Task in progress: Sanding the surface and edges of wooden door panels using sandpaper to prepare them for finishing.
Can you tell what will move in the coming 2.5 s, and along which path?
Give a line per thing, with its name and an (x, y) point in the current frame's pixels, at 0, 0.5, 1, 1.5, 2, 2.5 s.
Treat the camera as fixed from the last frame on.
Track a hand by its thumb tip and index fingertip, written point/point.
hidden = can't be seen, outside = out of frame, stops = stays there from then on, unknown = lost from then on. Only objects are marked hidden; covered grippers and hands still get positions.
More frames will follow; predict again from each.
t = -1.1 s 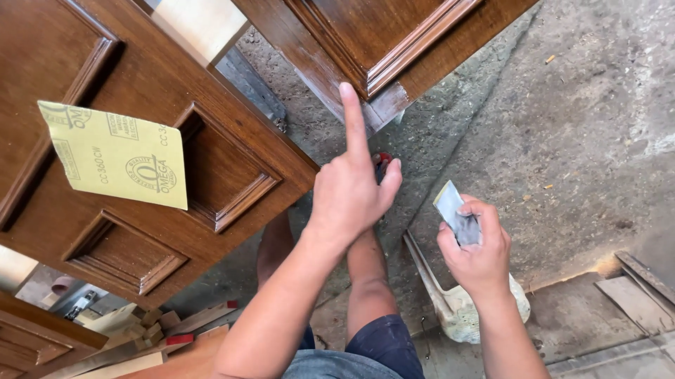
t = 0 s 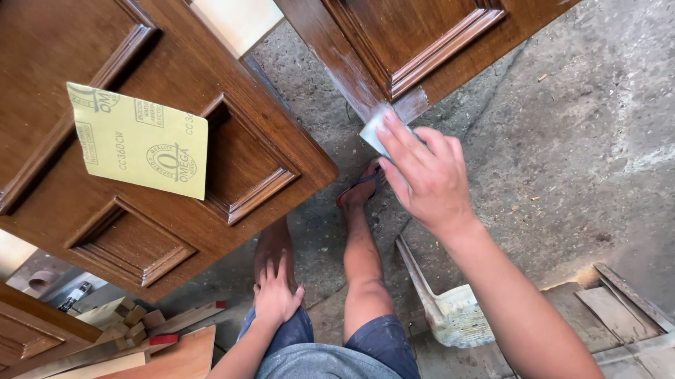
small folded gray sandpaper: (380, 131) (440, 221) (513, 296) (611, 234) outside outside
left hand: (302, 285)/(284, 249) (328, 282)/(314, 245) (459, 305)/(435, 259) (592, 236)/(593, 222) outside outside
right hand: (382, 158)/(380, 130) (440, 240)/(438, 214) (528, 299)/(516, 281) (626, 250)/(654, 275) outside outside

